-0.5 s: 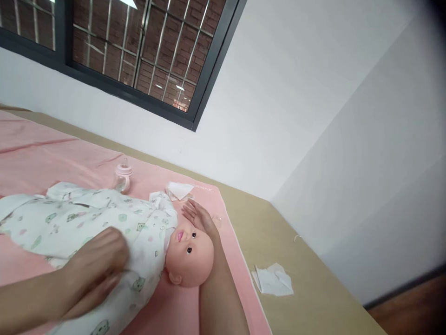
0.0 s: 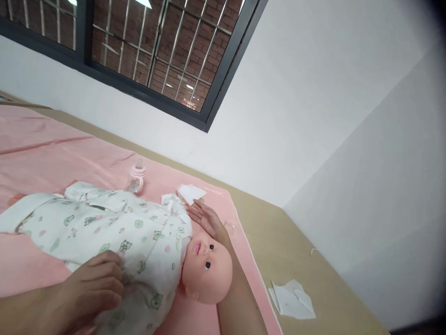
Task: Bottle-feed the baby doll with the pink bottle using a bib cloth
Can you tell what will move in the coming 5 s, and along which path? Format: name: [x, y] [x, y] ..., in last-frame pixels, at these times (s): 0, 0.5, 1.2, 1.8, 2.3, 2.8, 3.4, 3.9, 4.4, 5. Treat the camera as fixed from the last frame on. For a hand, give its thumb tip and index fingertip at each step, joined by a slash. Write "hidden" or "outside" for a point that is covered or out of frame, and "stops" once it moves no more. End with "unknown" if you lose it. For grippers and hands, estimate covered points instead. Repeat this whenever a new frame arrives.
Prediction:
white tissue cloth: [191, 194] [203, 207] [199, 215] [192, 225] [195, 206] [181, 256] [181, 259] [183, 249] [188, 245] [191, 241]
left hand: [90, 319]/[109, 319] [144, 259]/[163, 248] [194, 213]/[198, 197] [189, 229]/[191, 225] [198, 197]/[200, 192] [197, 252]/[184, 242] [190, 250]/[180, 239] [185, 235]/[181, 231] [191, 234]/[186, 233] [189, 228]/[189, 233]
right hand: [202, 205]/[195, 201] [209, 208]/[213, 206] [209, 201]/[196, 195] [205, 201]/[201, 190] [206, 192]/[220, 169] [208, 217]/[210, 207] [205, 220]/[203, 217] stops

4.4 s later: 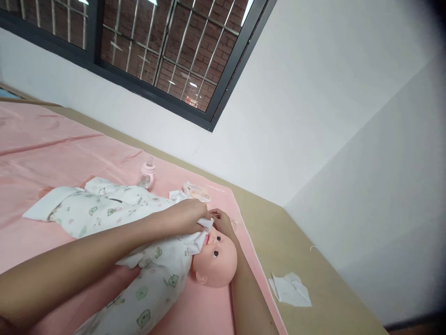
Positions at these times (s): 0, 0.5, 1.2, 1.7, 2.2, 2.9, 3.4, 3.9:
left hand: [201, 227]/[196, 226] [199, 222]/[199, 227] [193, 230]/[199, 237] [193, 226]/[203, 232] [198, 221]/[203, 226] [200, 237]/[202, 234] [201, 241]/[200, 239] unknown

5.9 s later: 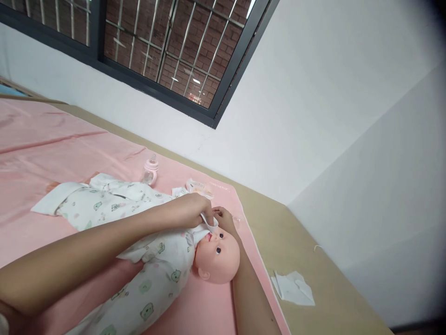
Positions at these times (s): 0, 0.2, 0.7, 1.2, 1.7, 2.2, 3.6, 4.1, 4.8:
white tissue cloth: [202, 230] [203, 237] [203, 233] [202, 228] [203, 195] [206, 197] [204, 181] [209, 189] [201, 181]
left hand: [194, 218]/[211, 228] [194, 225]/[214, 238] [196, 220]/[215, 232] [196, 216]/[209, 223] [192, 197]/[206, 183] [194, 199]/[205, 184] [146, 159]/[143, 151] [148, 161]/[147, 152] [151, 159]/[147, 150]
right hand: [215, 213]/[211, 211] [212, 209]/[212, 209] [212, 210]/[212, 211] [216, 214]/[211, 211] [223, 193]/[219, 190] [217, 191]/[212, 187] [211, 186]/[211, 177] [217, 186]/[215, 183] [207, 179]/[207, 176]

